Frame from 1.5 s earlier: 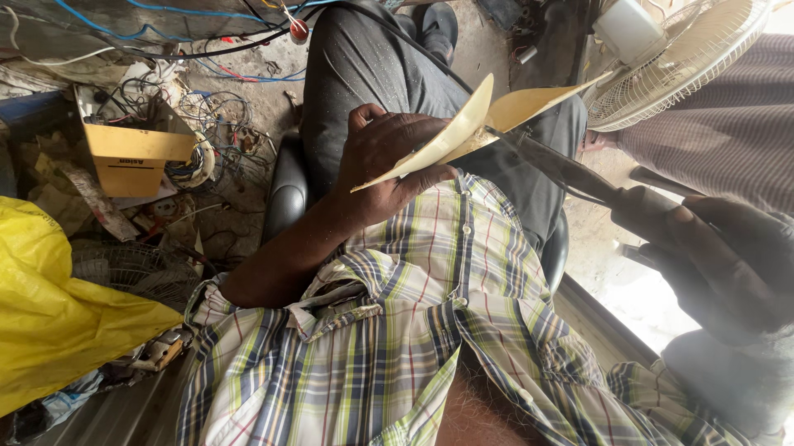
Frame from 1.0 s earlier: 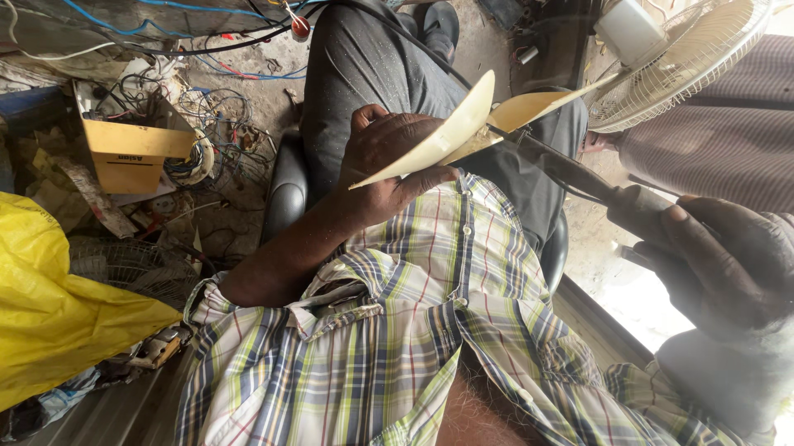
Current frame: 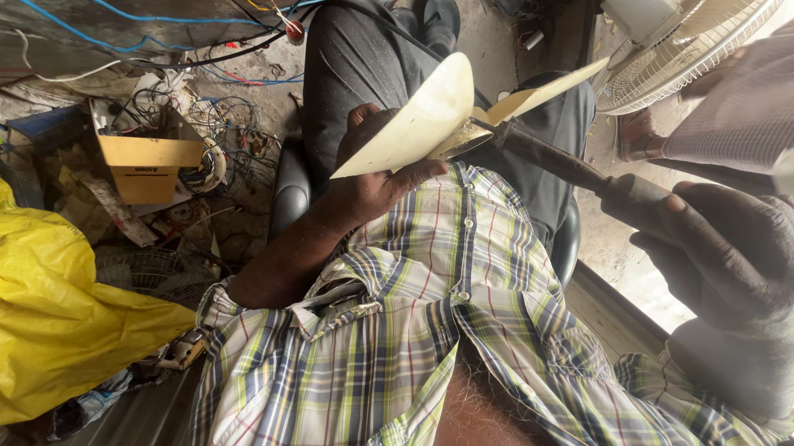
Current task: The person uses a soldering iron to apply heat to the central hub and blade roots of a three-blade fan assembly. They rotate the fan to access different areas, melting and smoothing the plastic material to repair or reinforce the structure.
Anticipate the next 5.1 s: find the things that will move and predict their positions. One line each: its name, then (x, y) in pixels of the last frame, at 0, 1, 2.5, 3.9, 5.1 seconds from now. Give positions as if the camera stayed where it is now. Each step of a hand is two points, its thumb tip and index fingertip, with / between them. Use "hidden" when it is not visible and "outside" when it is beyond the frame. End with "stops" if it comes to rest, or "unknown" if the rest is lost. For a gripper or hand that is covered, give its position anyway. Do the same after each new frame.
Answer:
left hand: (445, 176)/(430, 133) (443, 178)/(427, 132) (436, 174)/(422, 129) (433, 175)/(426, 133) (433, 165)/(426, 136)
right hand: (634, 228)/(663, 201) (620, 224)/(651, 191) (614, 223)/(641, 194) (616, 213)/(629, 196) (620, 221)/(650, 204)

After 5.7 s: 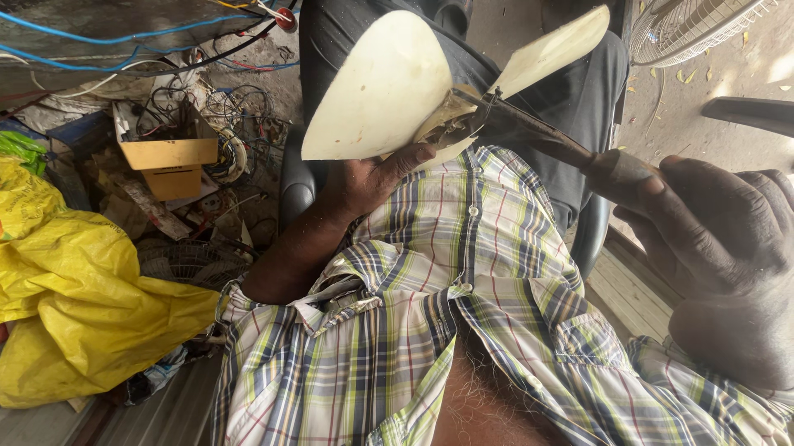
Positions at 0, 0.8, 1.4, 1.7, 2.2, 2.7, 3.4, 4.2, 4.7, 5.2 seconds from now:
soldering iron: (579, 159) (576, 158) (596, 165) (581, 157) (577, 157) (577, 156) (587, 157) (581, 156) (577, 155) (586, 158)
right hand: (639, 223)/(630, 168) (614, 200)/(636, 180) (662, 222)/(671, 195) (654, 199)/(656, 180) (639, 188)/(645, 174) (647, 199)/(647, 177) (665, 212)/(657, 168) (604, 193)/(649, 172) (623, 202)/(647, 170) (650, 212)/(654, 179)

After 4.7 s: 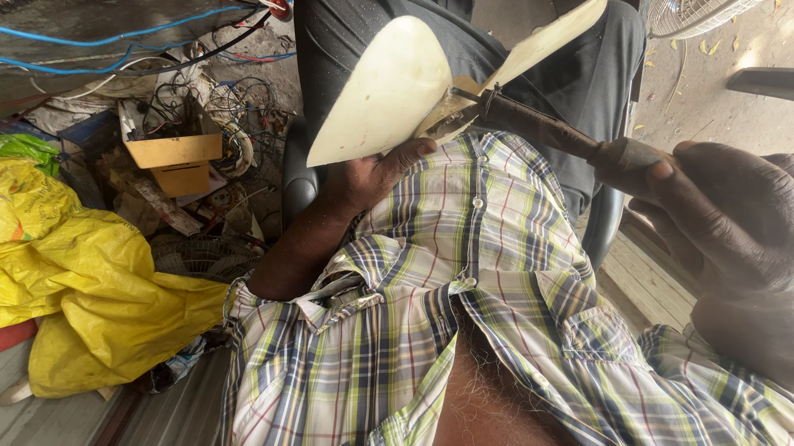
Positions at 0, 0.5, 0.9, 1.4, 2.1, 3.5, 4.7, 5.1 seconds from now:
cream three-blade plastic fan propeller: (449, 109) (453, 107) (451, 102) (416, 61) (410, 60) (405, 65) (399, 67) (399, 69)
soldering iron: (583, 147) (595, 148) (599, 157) (558, 126) (540, 121) (519, 128) (519, 125) (507, 128)
left hand: (429, 150)/(421, 122) (434, 149)/(425, 114) (433, 148)/(425, 120) (429, 108)/(392, 64) (429, 98)/(386, 59) (423, 96)/(385, 60) (420, 94)/(379, 59) (421, 96)/(375, 60)
right hand: (633, 194)/(657, 163) (664, 204)/(667, 170) (667, 215)/(673, 172) (597, 186)/(626, 161) (566, 185)/(608, 150) (549, 182)/(564, 164) (554, 185)/(570, 164) (557, 182)/(569, 172)

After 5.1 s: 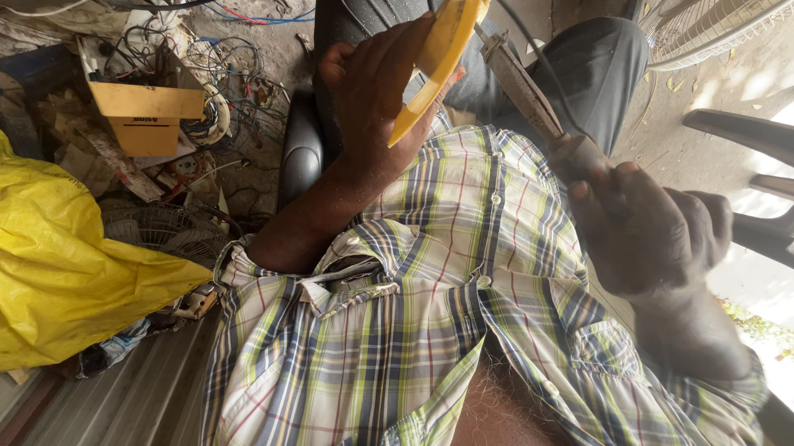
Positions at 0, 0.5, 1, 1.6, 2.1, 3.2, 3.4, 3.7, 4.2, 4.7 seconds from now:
cream three-blade plastic fan propeller: (447, 40) (451, 33) outside outside outside outside outside outside outside outside
soldering iron: (546, 121) (575, 136) (589, 100) (664, 65) (672, 47) (592, 66) (581, 67) (572, 77) (615, 58) (590, 60)
left hand: (461, 74)/(428, 23) (460, 74)/(432, 26) (454, 71)/(436, 40) outside outside outside outside outside outside outside
right hand: (583, 183)/(610, 172) (597, 178)/(622, 181) (630, 181)/(666, 143) (702, 184)/(738, 135) (693, 169)/(733, 121) (567, 172)/(648, 146) (555, 175)/(634, 152) (553, 170)/(624, 154) (582, 168)/(667, 144) (561, 168)/(642, 140)

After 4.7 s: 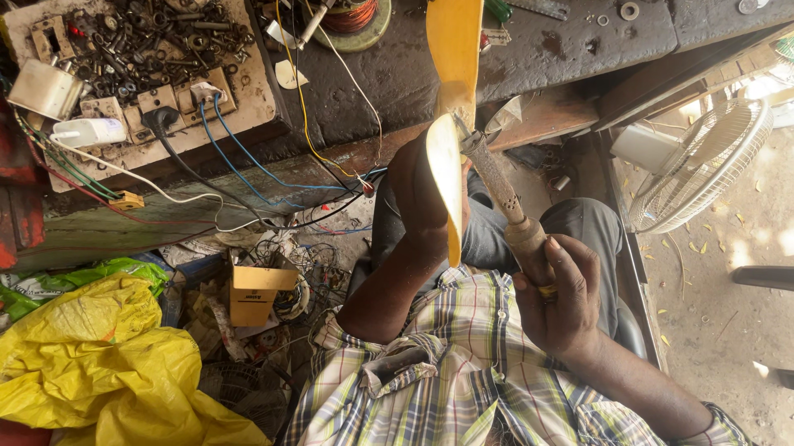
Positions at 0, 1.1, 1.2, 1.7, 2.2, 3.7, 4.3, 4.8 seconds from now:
cream three-blade plastic fan propeller: (453, 121) (440, 126) (439, 127) (444, 128) (452, 129) (453, 138) stops
soldering iron: (511, 207) (502, 225) (502, 226) (541, 211) (524, 218) (548, 228) (535, 232) (559, 239)
left hand: (465, 155)/(431, 139) (452, 160)/(421, 143) (451, 161)/(420, 143) (458, 160)/(427, 141) (461, 161)/(431, 141) (469, 181)/(454, 163) (471, 186)/(461, 171) (470, 183)/(452, 169)
right hand: (522, 271)/(551, 242) (513, 283)/(536, 259) (515, 284)/(537, 260) (559, 275)/(584, 254) (546, 279)/(562, 256) (567, 292)/(596, 252) (576, 292)/(575, 247) (580, 297)/(613, 263)

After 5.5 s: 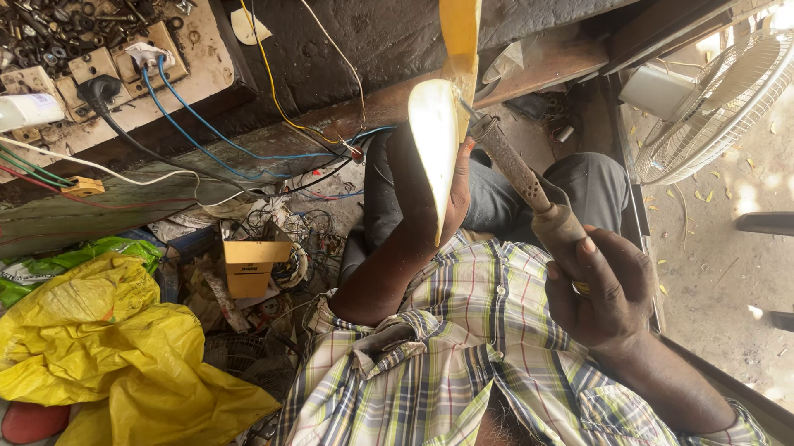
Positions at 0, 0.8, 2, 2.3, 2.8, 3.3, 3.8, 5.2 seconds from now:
right hand: (557, 261)/(586, 238) (561, 274)/(571, 259) (558, 264)/(570, 246) (558, 265)/(573, 247) (559, 267)/(573, 250) (568, 261)/(583, 241) (558, 262)/(572, 245) (563, 263)/(578, 247)

